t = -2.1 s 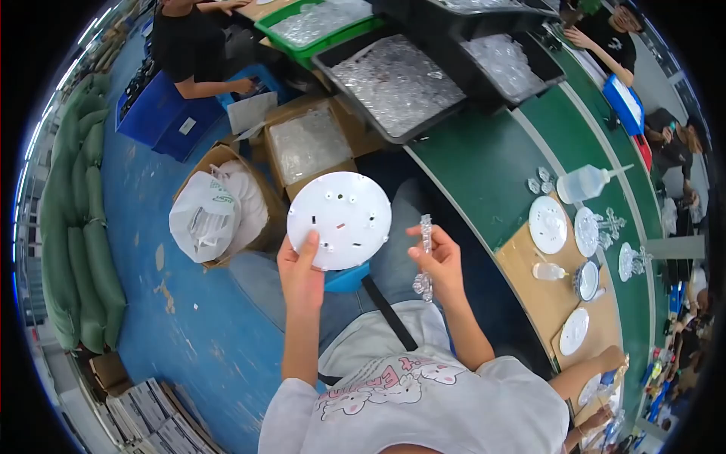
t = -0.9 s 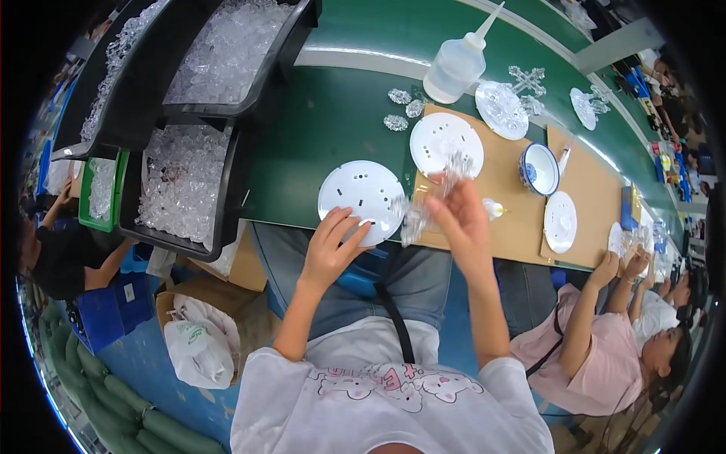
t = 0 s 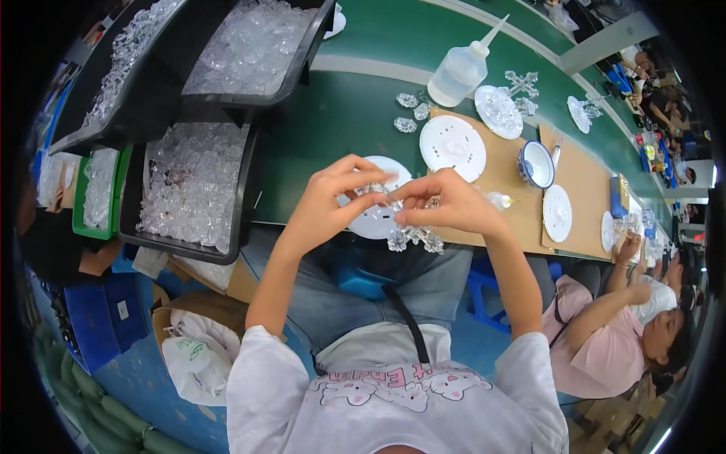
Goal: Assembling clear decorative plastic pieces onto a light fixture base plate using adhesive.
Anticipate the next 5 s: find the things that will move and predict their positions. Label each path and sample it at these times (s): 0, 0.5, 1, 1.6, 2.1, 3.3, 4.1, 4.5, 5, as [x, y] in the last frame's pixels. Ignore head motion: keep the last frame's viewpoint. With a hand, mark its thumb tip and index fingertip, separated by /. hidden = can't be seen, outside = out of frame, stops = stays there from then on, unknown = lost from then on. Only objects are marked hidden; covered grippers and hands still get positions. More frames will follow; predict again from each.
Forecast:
clear plastic cross: [403, 216] [399, 175] [405, 143] [372, 152] [363, 158] [322, 136] [337, 135] [344, 146] [406, 143]
left hand: [374, 200]/[388, 180] [377, 200]/[368, 186] [331, 184]/[331, 164] [372, 160]/[379, 135] [359, 164]/[361, 149] [330, 150]/[330, 134] [342, 148]/[339, 134] [323, 201]/[320, 174] [368, 245]/[376, 208]
right hand: [402, 215]/[389, 198] [408, 189]/[410, 172] [410, 156]/[415, 148] [384, 164]/[386, 151] [377, 169]/[378, 153] [339, 160]/[342, 159] [335, 160]/[345, 157] [346, 174]/[353, 168] [390, 171]/[385, 162]

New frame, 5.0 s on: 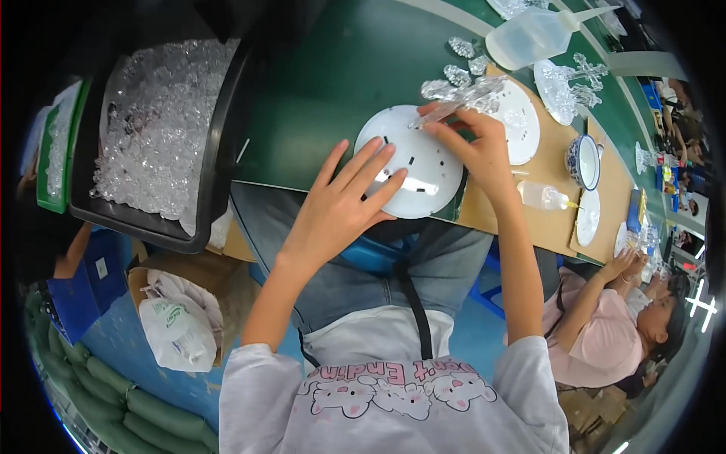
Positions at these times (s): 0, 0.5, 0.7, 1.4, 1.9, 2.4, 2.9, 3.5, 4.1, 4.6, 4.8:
white round base plate: [408, 162] [409, 159] [407, 160] [412, 156] [424, 165] [407, 157] [359, 133] [415, 169] [428, 182] stops
clear plastic cross: [459, 98] [457, 85] [454, 93] [478, 100] [506, 102] [532, 108] [548, 145] [538, 139] [506, 140] [529, 177] [532, 184]
left hand: [386, 218]/[405, 174] [378, 214]/[410, 170] [373, 214]/[404, 174] [389, 218]/[408, 165] [430, 142]/[429, 109] [413, 221]/[436, 161] [330, 156]/[319, 135] [401, 217]/[424, 200] [379, 238]/[390, 227] [389, 224]/[393, 221] [392, 225]/[395, 221]
right hand: [432, 128]/[427, 115] [436, 121]/[431, 109] [433, 129]/[428, 113] [439, 129]/[442, 117] [452, 153]/[453, 121] [499, 123]/[502, 100] [519, 145]/[528, 123] [502, 151]/[513, 133] [474, 158]/[484, 139] [492, 186]/[507, 170] [494, 191]/[510, 174]

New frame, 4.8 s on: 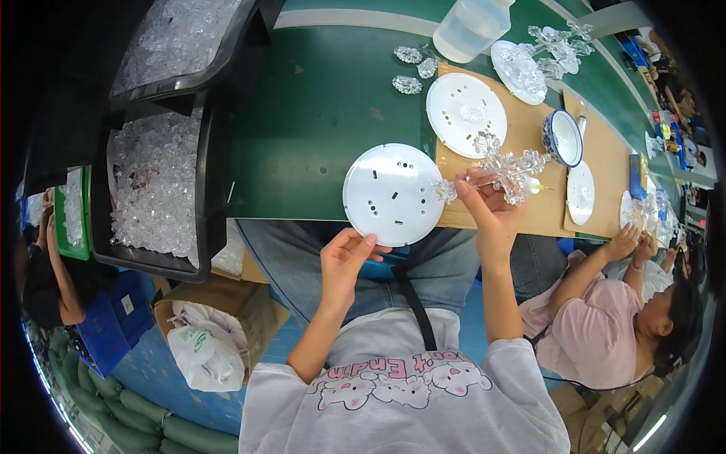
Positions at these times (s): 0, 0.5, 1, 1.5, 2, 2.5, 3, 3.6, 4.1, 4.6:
white round base plate: [394, 194] [360, 168] [377, 156] [373, 158] stops
clear plastic cross: [495, 174] [470, 167] [395, 102] [386, 97] [383, 105] [379, 111] [375, 112] [374, 110] [380, 112] [380, 115]
small glue bottle with yellow tip: [528, 185] [528, 185] [528, 185] [528, 185] [528, 185] [528, 185] [528, 185] [513, 185] [514, 185] [415, 201]
left hand: [371, 236]/[375, 232] [317, 158]/[322, 125] [366, 171]/[348, 130] [363, 179]/[351, 133] [361, 178]/[349, 132] [383, 114]/[395, 89] [370, 114]/[378, 97] [372, 120]/[380, 96] [352, 121]/[356, 88] [377, 115]/[399, 91]
right hand: [456, 189]/[471, 168] [432, 185]/[441, 158] [392, 121]/[395, 105] [385, 121]/[385, 107] [378, 128]/[379, 113] [376, 132]/[377, 112] [513, 212]/[532, 204] [491, 193]/[522, 180] [495, 190]/[517, 179] [407, 222]/[430, 178]

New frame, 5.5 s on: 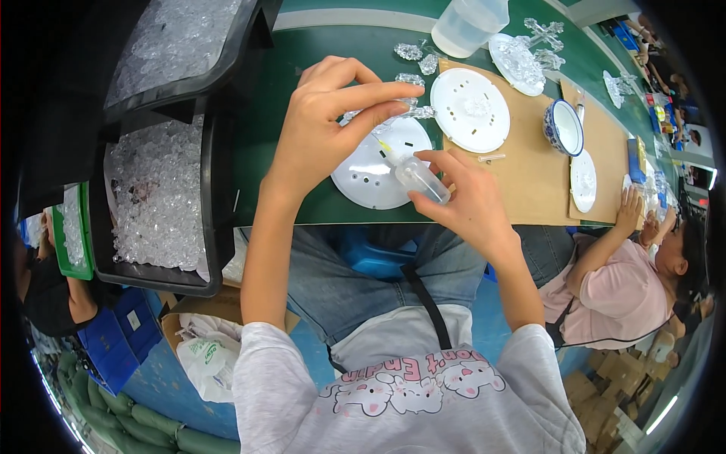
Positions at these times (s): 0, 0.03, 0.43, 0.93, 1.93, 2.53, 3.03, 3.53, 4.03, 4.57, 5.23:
small glue bottle with yellow tip: [420, 178] [419, 178] [420, 178] [424, 175] [423, 171] [487, 180] [490, 171] [504, 173] stops
small clear oval ornament: [410, 79] [410, 79] [410, 79] [410, 79] [410, 79] [410, 79] [410, 79] [410, 79] [424, 73] [462, 233] [411, 199]
left hand: [398, 114]/[415, 93] [398, 114]/[415, 93] [400, 114]/[414, 93] [400, 113]/[413, 94] [395, 112]/[410, 93] [387, 118]/[399, 83] [378, 107]/[384, 89] [360, 115]/[366, 82] [354, 241]/[367, 231] [451, 251]/[443, 208] [402, 216]/[392, 200]
right hand: [418, 196]/[422, 158] [418, 196]/[422, 158] [419, 196]/[423, 160] [422, 189]/[427, 155] [422, 189]/[427, 157] [478, 193]/[494, 163] [485, 189]/[504, 158] [491, 107]/[484, 88] [435, 86]/[426, 64] [472, 235]/[446, 197] [423, 215]/[423, 181]

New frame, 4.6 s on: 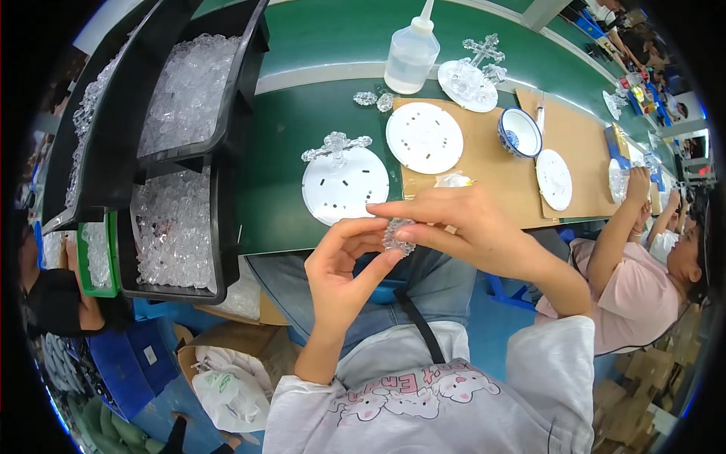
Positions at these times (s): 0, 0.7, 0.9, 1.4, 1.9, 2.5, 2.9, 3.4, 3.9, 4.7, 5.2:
small glue bottle with yellow tip: [453, 182] [453, 182] [453, 182] [453, 182] [453, 182] [453, 182] [453, 182] [453, 182] [453, 182] [453, 186] [435, 186]
small clear oval ornament: [398, 236] [369, 220] [362, 206] [352, 179] [354, 179] [350, 179] [347, 182] [350, 181] [331, 183] [335, 188] [335, 190]
left hand: [396, 253]/[382, 219] [364, 235]/[355, 223] [357, 220]/[351, 212] [296, 229]/[295, 218] [306, 233]/[306, 222] [313, 234]/[312, 220] [308, 239]/[310, 228] [308, 235]/[310, 222] [316, 213]/[321, 195] [332, 205]/[339, 188] [335, 208]/[339, 197]
right hand: [406, 236]/[380, 209] [380, 232]/[376, 204] [370, 224]/[367, 191] [367, 190]/[364, 174] [366, 193]/[370, 184] [364, 192]/[365, 180] [356, 193]/[352, 175] [363, 197]/[361, 175] [462, 238]/[474, 231] [437, 209]/[457, 183] [429, 214]/[438, 184]

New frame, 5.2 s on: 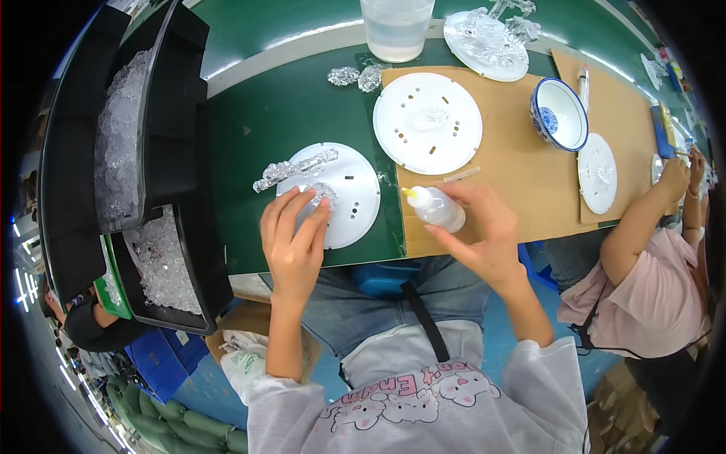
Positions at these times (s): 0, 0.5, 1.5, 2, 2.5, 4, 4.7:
small glue bottle with yellow tip: [436, 208] [423, 191] [414, 181] [393, 183] [383, 186] [460, 194] [472, 184]
left hand: [323, 216]/[324, 205] [323, 217]/[324, 207] [325, 216]/[330, 207] [322, 217]/[323, 208] [321, 217]/[322, 207] [327, 215]/[320, 192] [246, 311]/[233, 302]
right hand: [436, 224]/[447, 188] [431, 214]/[423, 178] [433, 199]/[418, 166] [411, 198]/[396, 174] [397, 205]/[385, 182] [456, 217]/[474, 178] [469, 194]/[492, 165]

